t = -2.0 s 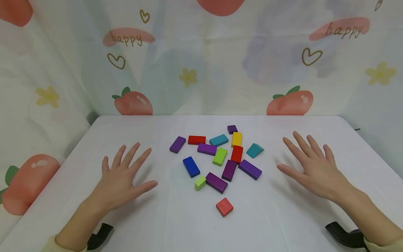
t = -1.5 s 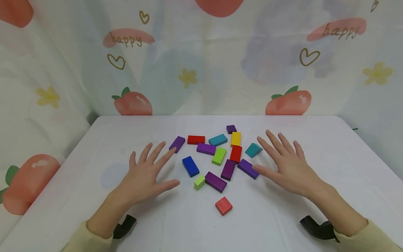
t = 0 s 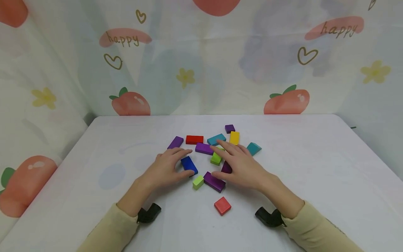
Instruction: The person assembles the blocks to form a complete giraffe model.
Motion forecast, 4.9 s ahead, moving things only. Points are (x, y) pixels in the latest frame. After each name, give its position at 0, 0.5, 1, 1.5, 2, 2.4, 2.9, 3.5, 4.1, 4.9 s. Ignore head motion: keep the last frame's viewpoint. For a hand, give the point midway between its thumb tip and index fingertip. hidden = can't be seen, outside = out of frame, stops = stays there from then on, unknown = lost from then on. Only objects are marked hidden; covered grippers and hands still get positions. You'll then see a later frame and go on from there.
red rectangular block: (195, 140) (195, 140) (195, 140) (195, 141) (195, 148) (194, 155) (195, 163) (195, 174) (195, 178) (197, 183)
bright purple rectangular block: (205, 148) (205, 148) (205, 148) (205, 148) (205, 154) (205, 162) (208, 172) (214, 181) (216, 173) (201, 170)
dark purple rectangular block: (226, 168) (226, 168) (226, 168) (226, 168) (226, 168) (229, 180) hidden hidden hidden hidden
dark purple rectangular block: (214, 182) (214, 182) (214, 182) (214, 182) (214, 182) (214, 182) (217, 187) (222, 193) stops
blue rectangular block: (189, 165) (189, 165) (189, 165) (189, 165) (189, 165) (190, 171) (192, 179) (194, 191) (194, 194) (196, 199)
small lime green square block: (198, 182) (198, 182) (198, 182) (198, 182) (198, 182) (198, 182) (201, 189) (204, 200) (206, 202) (210, 207)
lime green rectangular block: (216, 158) (216, 158) (216, 158) (216, 158) (216, 157) (219, 163) (223, 172) (230, 179) (234, 173) (234, 173)
left hand: (201, 162) (206, 151) (203, 141) (201, 142) (199, 150) (198, 157) (198, 167) (198, 177) (197, 180) (200, 185)
right hand: (218, 160) (217, 166) (217, 160) (213, 151) (212, 155) (215, 163) (217, 173) (223, 181) (226, 174) (211, 172)

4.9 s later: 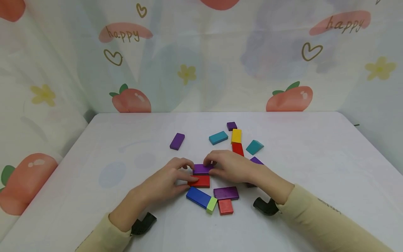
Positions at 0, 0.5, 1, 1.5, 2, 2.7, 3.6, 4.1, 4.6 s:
dark purple rectangular block: hidden (251, 181) (251, 181) (251, 181) (250, 176) (244, 168) (229, 171) (233, 170) (225, 172)
lime green rectangular block: (238, 172) (238, 172) (238, 172) (238, 172) (238, 172) (238, 172) (238, 172) (244, 170) (244, 179)
right hand: (213, 170) (212, 170) (227, 161) (243, 167) (251, 177) (248, 170) (233, 173) (235, 173) (232, 172)

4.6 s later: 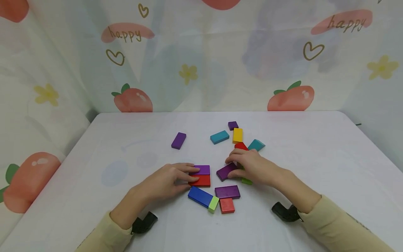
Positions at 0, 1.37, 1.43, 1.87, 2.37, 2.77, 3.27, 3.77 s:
red rectangular block: (241, 146) (241, 146) (241, 146) (243, 151) (243, 151) (241, 149) (230, 164) (224, 177)
right hand: (233, 171) (233, 166) (235, 164) (244, 155) (249, 153) (249, 152) (239, 166) (234, 179)

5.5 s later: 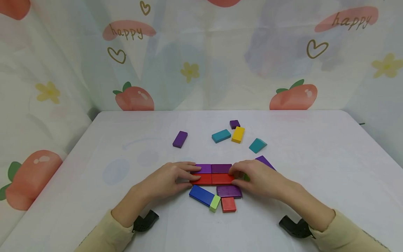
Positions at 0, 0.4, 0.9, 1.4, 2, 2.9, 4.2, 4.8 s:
dark purple rectangular block: (229, 191) (229, 191) (229, 191) (229, 191) (229, 191) (228, 191) (224, 200) (230, 202)
right hand: (237, 180) (238, 180) (237, 177) (236, 177) (236, 176) (242, 195) (233, 205) (235, 205)

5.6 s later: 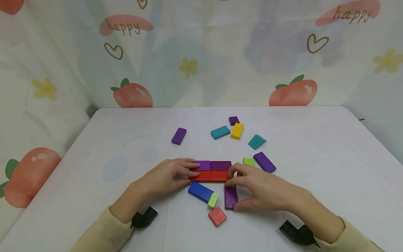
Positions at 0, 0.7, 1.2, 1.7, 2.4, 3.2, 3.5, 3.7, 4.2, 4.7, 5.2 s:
blue rectangular block: (201, 192) (201, 192) (201, 192) (201, 192) (201, 192) (196, 197) (196, 196) (195, 197) (193, 196) stops
left hand: (203, 178) (202, 178) (203, 178) (202, 178) (208, 192) (205, 192) (207, 190) (207, 194) (202, 195) stops
right hand: (236, 198) (234, 189) (231, 183) stops

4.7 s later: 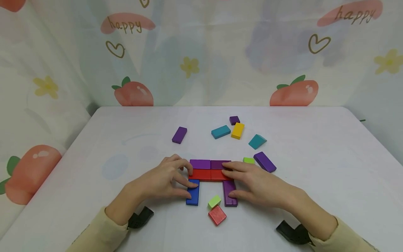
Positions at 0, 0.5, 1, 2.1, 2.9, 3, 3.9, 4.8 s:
small lime green square block: (214, 202) (214, 202) (214, 202) (211, 198) (206, 196) (206, 196) (198, 193) (190, 211)
left hand: (201, 192) (202, 192) (214, 196) (219, 195) (218, 197) (217, 197) (210, 196) (201, 212)

